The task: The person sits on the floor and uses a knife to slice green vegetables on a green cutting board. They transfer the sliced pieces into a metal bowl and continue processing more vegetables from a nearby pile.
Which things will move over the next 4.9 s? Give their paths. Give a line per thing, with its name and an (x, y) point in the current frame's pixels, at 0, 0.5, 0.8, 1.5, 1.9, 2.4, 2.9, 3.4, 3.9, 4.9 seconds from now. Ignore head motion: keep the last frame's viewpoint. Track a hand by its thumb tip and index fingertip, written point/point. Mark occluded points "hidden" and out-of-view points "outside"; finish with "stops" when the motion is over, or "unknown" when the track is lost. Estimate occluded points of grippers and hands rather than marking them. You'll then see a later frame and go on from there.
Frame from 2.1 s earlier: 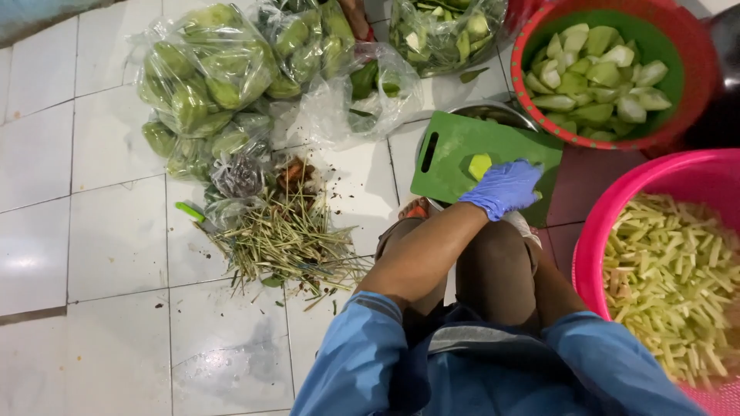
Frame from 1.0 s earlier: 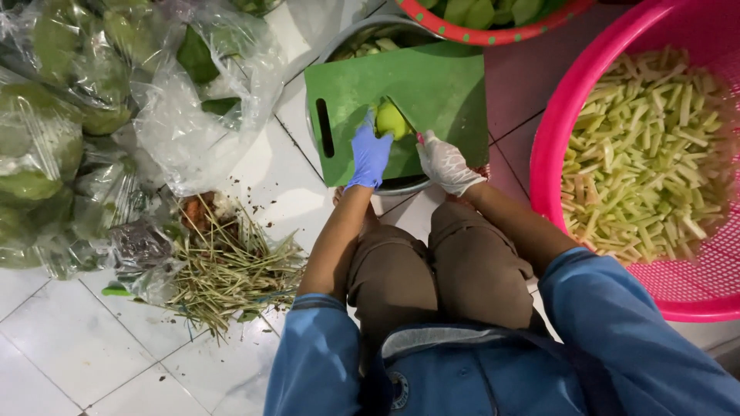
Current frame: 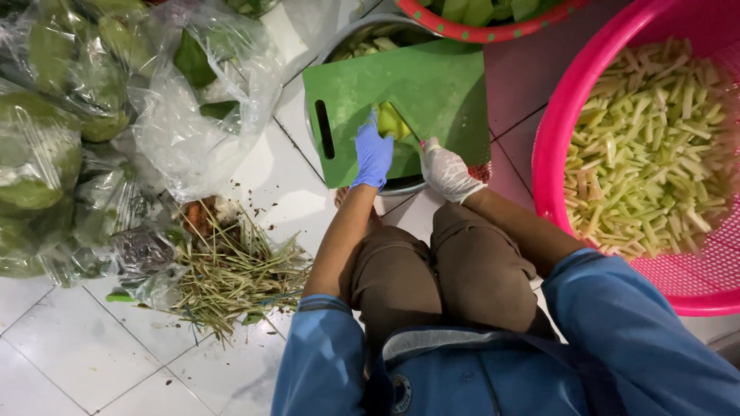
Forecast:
small knife with pink handle: (413, 132) (409, 127) (421, 144) (406, 126) (404, 122) (414, 131) (406, 129) (412, 137) (403, 129) (408, 140)
peeled green chayote piece: (392, 120) (393, 117) (393, 116) (393, 113) stops
left hand: (399, 136)/(380, 109) (393, 132)/(376, 110) (394, 131)/(377, 109) (394, 130)/(378, 109) (393, 128)/(375, 109) (389, 129)/(374, 109) (390, 124)/(377, 105) (391, 122)/(376, 102) (385, 126)/(377, 112) (383, 129)/(377, 120)
right hand: (420, 154)/(428, 152) (422, 148)/(428, 140) (433, 164)/(440, 161) (412, 153)/(420, 152) (413, 150)/(419, 148) (420, 157)/(429, 154) (415, 155)/(424, 147) (418, 153)/(431, 154) (414, 152)/(422, 150) (426, 146)/(439, 166)

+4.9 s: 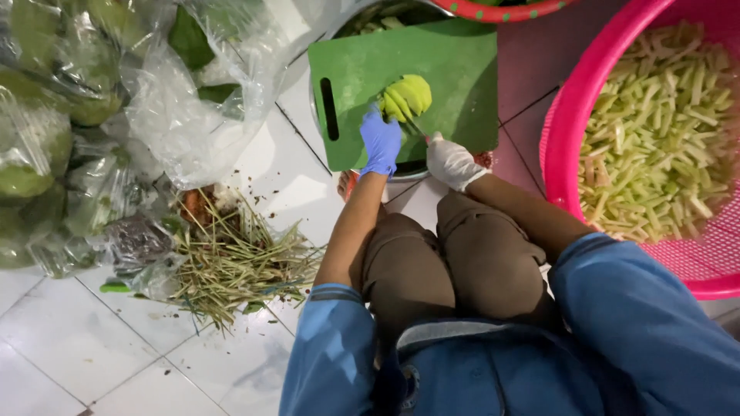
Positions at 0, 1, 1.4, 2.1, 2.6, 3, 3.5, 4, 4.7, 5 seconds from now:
right hand: (437, 134)/(448, 155) (427, 148)/(432, 151) (423, 146)/(432, 152) (427, 146)/(434, 144) (418, 145)/(429, 137) (421, 143)/(431, 141) (429, 141)/(439, 133) (420, 139)/(430, 136) (419, 146)/(427, 137) (425, 144)/(429, 133)

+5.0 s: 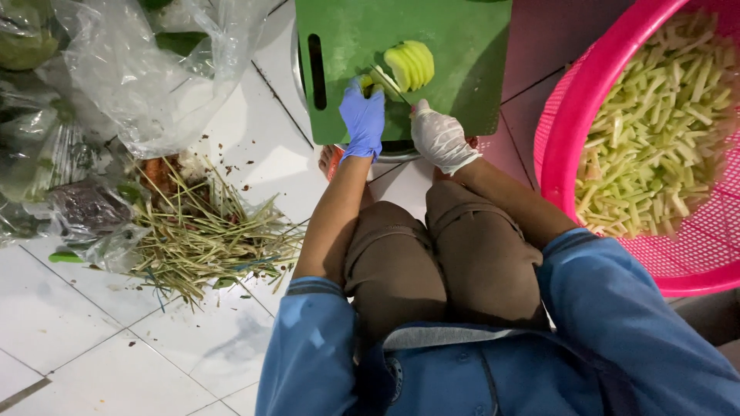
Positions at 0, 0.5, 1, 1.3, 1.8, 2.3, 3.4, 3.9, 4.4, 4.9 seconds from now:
small knife with pink handle: (402, 98) (403, 101) (417, 110) (426, 98) (434, 96) (420, 103) (423, 97) (418, 94) stops
left hand: (380, 87)/(373, 82) (377, 89)/(374, 86) (372, 94)/(365, 91) (375, 81)/(370, 67) (374, 91)/(365, 78) (385, 74)/(376, 68) (368, 73)/(355, 68) (371, 73)/(365, 74) (375, 75)/(368, 67) (329, 86)/(321, 76)
right hand: (415, 124)/(421, 112) (414, 121)/(429, 112) (428, 136)/(441, 135) (432, 128)/(443, 124) (438, 126)/(449, 124) (429, 133)/(441, 129) (429, 121)/(440, 120) (427, 110)/(434, 110) (425, 113)/(436, 115) (428, 116)/(436, 116)

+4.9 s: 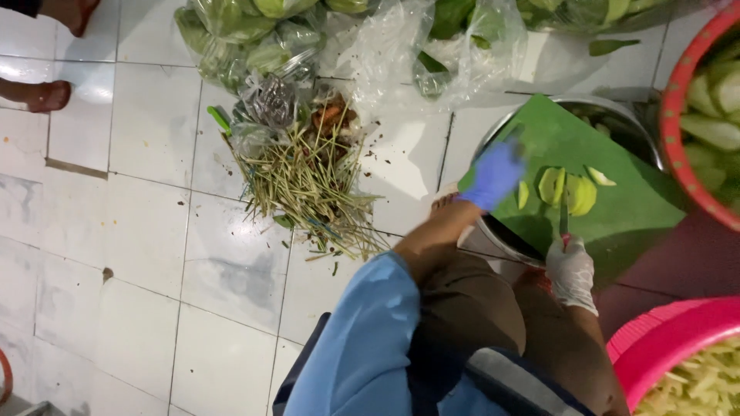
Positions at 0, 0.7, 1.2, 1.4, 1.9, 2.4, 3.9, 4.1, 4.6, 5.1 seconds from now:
small knife with pink handle: (564, 220) (564, 219) (578, 217) (583, 219) (573, 216) (573, 210) (559, 204) (559, 205) (554, 212) (593, 223)
left hand: (529, 161)/(525, 152) (234, 81)/(210, 69) (538, 162)/(533, 158) (558, 169)/(556, 163) (558, 181)/(554, 174) (564, 179)/(558, 175) (555, 182)/(550, 181) (557, 183)/(552, 181) (559, 178)/(551, 176) (565, 174)/(565, 168)
right hand: (562, 240)/(565, 245) (559, 236)/(564, 247) (569, 238)/(582, 236) (573, 238)/(576, 244) (566, 234)/(572, 240) (566, 227)/(569, 233) (551, 228)/(556, 229) (553, 228)/(559, 228) (550, 233)/(552, 235) (580, 241)/(592, 243)

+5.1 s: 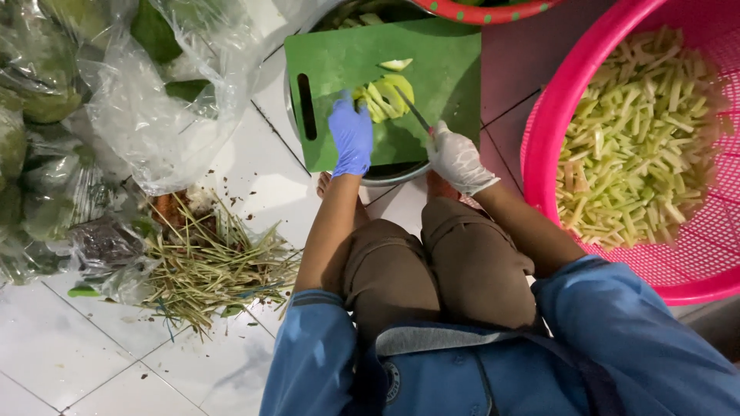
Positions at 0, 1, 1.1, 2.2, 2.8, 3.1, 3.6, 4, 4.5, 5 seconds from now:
small knife with pink handle: (420, 117) (419, 118) (419, 117) (419, 115) (414, 112) (404, 113) (401, 114) (400, 108) (407, 120) (417, 109)
left hand: (361, 102)/(358, 97) (393, 95)/(386, 99) (390, 99)/(381, 102) (383, 104)/(378, 89) (373, 97)/(368, 90) (382, 101)/(376, 100) (385, 102)/(378, 104) (377, 101)/(380, 100) (382, 98)/(377, 102) (403, 99)/(398, 84)
right hand: (424, 140)/(435, 131) (426, 143)/(433, 135) (426, 142)/(433, 134) (428, 137)/(436, 133) (424, 139)/(434, 132) (407, 137)/(415, 137) (409, 162)/(418, 144) (413, 127)/(435, 143) (420, 142)/(427, 138) (427, 135)/(434, 132)

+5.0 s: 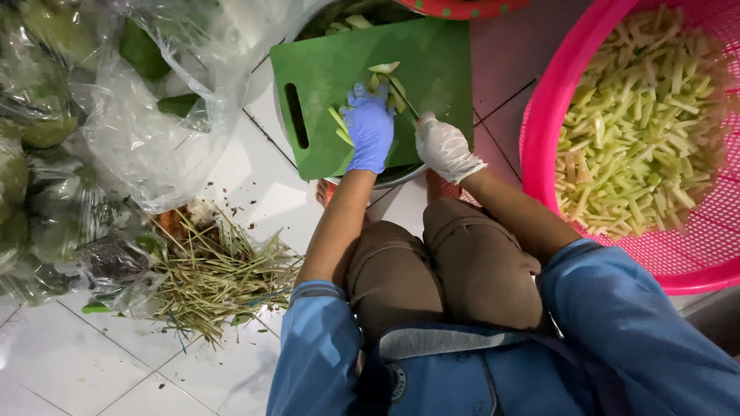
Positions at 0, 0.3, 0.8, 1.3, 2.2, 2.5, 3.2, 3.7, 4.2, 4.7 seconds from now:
small knife with pink handle: (409, 107) (407, 108) (420, 131) (420, 111) (365, 160) (357, 133) (376, 83) (337, 156) (349, 102) (387, 130)
green cutting board: (375, 97) (375, 97) (375, 97) (375, 97) (368, 125) (343, 133) (345, 143) (360, 150) (355, 147) (353, 141)
peeled green chayote piece: (382, 95) (378, 96) (374, 98) (375, 99) (361, 128) (330, 116) (329, 67) (346, 62) (345, 62) (346, 53)
left hand: (391, 100)/(385, 85) (394, 101)/(387, 94) (386, 101)/(375, 89) (342, 101)/(334, 82) (300, 180)/(298, 179) (292, 195)/(287, 191) (293, 202)/(286, 197) stops
right hand: (421, 132)/(428, 129) (430, 139)/(435, 136) (445, 133)/(455, 163) (428, 133)/(436, 131) (379, 164)/(390, 164) (371, 135)/(382, 133) (390, 96)/(401, 95) (351, 168)/(362, 165) (364, 116)/(372, 126) (402, 128)/(409, 126)

